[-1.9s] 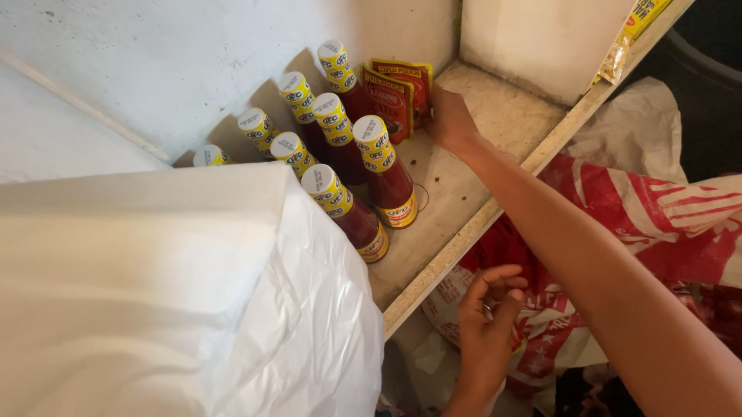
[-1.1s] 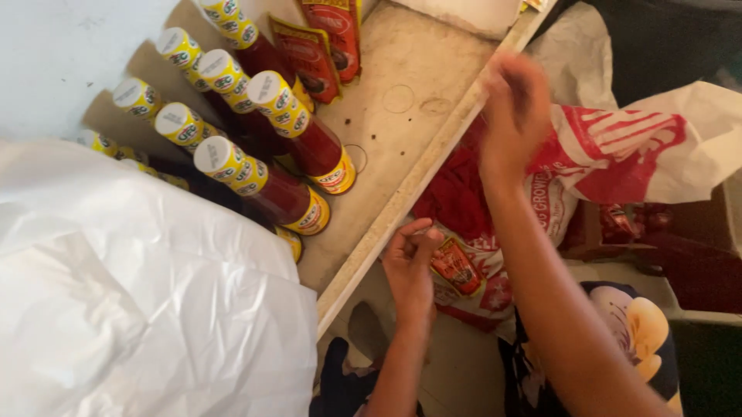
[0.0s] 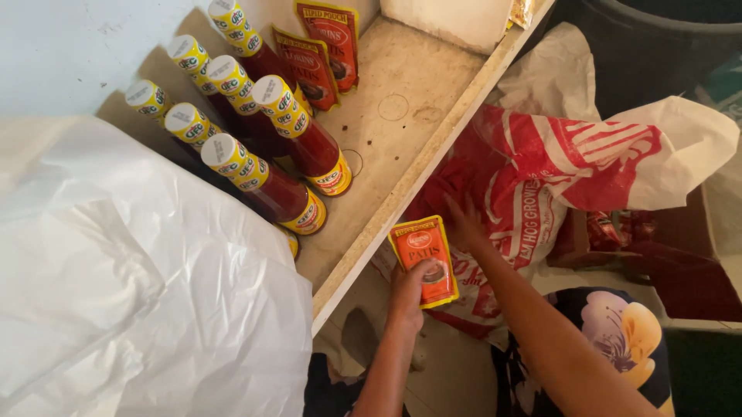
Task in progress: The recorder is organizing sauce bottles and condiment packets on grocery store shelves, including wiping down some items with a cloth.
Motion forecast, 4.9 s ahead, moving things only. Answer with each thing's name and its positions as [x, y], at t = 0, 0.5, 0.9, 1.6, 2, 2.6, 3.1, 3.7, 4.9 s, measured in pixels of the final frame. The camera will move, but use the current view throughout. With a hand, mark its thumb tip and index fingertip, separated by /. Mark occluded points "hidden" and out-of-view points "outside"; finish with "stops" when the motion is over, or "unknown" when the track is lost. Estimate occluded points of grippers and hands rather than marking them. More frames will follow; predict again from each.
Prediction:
orange patis sauce pouch: [424, 261] [439, 258] [452, 299] [457, 254] [429, 236] [510, 281] [531, 275] [525, 309] [543, 258]
red cloth: [450, 192] [489, 245] [456, 239] [583, 233] [573, 273] [610, 255] [576, 223] [521, 218] [455, 258]
left hand: [433, 261]/[433, 252] [426, 237]/[436, 224] [428, 243]/[438, 226] [438, 233]/[447, 214] [448, 231]/[465, 216] [475, 258]/[482, 219] [497, 248]/[467, 203] [499, 284]/[475, 223] [491, 276]/[449, 229]
right hand: [444, 221]/[448, 199] [505, 230]/[495, 213] [449, 242]/[450, 209] [536, 190]/[515, 171] [496, 284]/[494, 266] [578, 240]/[561, 212] [531, 232]/[493, 213] [489, 253]/[481, 229] [494, 234]/[486, 214]

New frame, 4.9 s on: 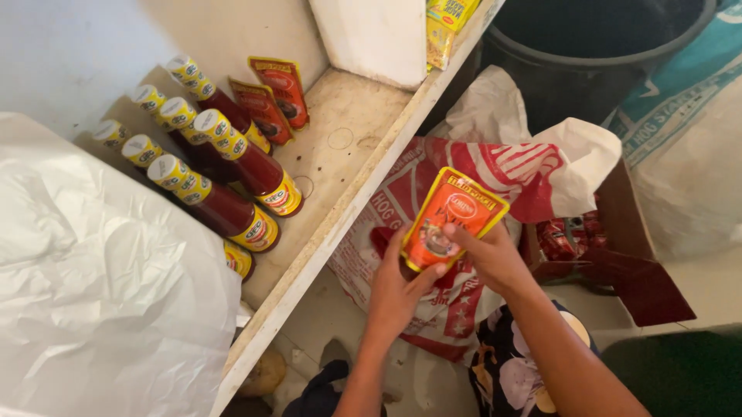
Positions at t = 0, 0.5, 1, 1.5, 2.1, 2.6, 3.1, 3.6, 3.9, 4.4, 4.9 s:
orange patis sauce pouch: [453, 221] [422, 208] [297, 84] [301, 75] [289, 61] stops
orange patis sauce pouch: hidden hidden hidden hidden hidden outside outside outside [403, 227] [377, 229] [400, 208]
red cloth: [388, 243] [388, 243] [388, 243] [388, 243] [388, 243] [388, 243] [388, 243] [388, 243] [418, 242] [430, 241] [437, 213]
left hand: [444, 263]/[410, 226] [422, 254]/[387, 218] [417, 247]/[399, 221] [409, 247]/[402, 225] [404, 238]/[399, 223] [449, 231]/[438, 205] [438, 249]/[431, 218] [468, 273]/[468, 226] [402, 252]/[412, 233] [362, 233]/[382, 222] [398, 228]/[409, 213]
right hand: [450, 230]/[444, 215] [437, 238]/[433, 231] [334, 105]/[339, 87] [344, 107]/[336, 79] [359, 109]/[359, 73] [733, 261]/[718, 214] outside outside [426, 201]/[416, 183] [421, 268]/[417, 250] [416, 258]/[417, 217]

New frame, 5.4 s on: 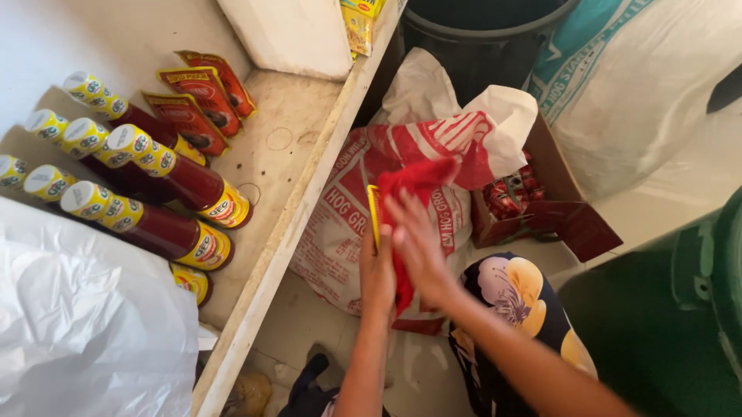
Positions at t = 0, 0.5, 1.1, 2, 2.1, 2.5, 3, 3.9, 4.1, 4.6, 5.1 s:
orange patis sauce pouch: [374, 220] [382, 208] [397, 231] [336, 231] [349, 245] [343, 252] [344, 254] [380, 246] [382, 240] [390, 272] [390, 282]
red cloth: [409, 214] [419, 263] [415, 218] [381, 216] [398, 238] [400, 242] [407, 239] [430, 268] [435, 276] [451, 294] [452, 294]
left hand: [383, 229]/[383, 213] [371, 210]/[332, 192] [393, 233]/[389, 206] [357, 234]/[366, 220] [361, 238]/[364, 226] [356, 241]/[353, 238] [358, 247]/[340, 241] [361, 241]/[383, 239] [376, 242]/[335, 224] [395, 281]/[386, 259] [384, 264]/[373, 260]
right hand: [396, 234]/[393, 201] [424, 205]/[399, 190] [412, 210]/[402, 180] [408, 277]/[386, 259] [417, 271]/[391, 252] [413, 273]/[386, 252] [415, 275]/[392, 257] [412, 259]/[412, 247] [421, 254]/[425, 242] [424, 274]/[427, 264] [427, 262]/[429, 255]

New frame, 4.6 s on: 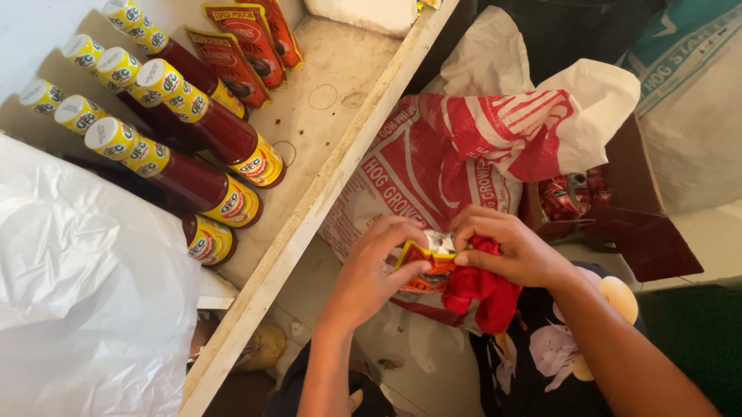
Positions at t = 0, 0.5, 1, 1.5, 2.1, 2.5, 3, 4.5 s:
orange patis sauce pouch: [427, 262] [424, 271] [421, 217] [435, 240] [427, 247] [416, 211] [456, 204] [333, 35]
red cloth: [482, 287] [482, 287] [490, 202] [493, 303] [487, 286] [473, 302] [470, 291] [386, 108]
left hand: [428, 270]/[421, 245] [417, 248]/[405, 243] [372, 227]/[400, 222] [419, 255]/[403, 210] [435, 255]/[426, 233] [428, 235]/[405, 198] [426, 230]/[421, 207] [396, 223]/[397, 217]
right hand: [458, 264]/[464, 253] [463, 251]/[466, 243] [456, 243]/[456, 240] [453, 241]/[442, 219] [456, 234]/[454, 210] [433, 267]/[429, 219] [452, 249]/[444, 220] [345, 69]/[345, 57]

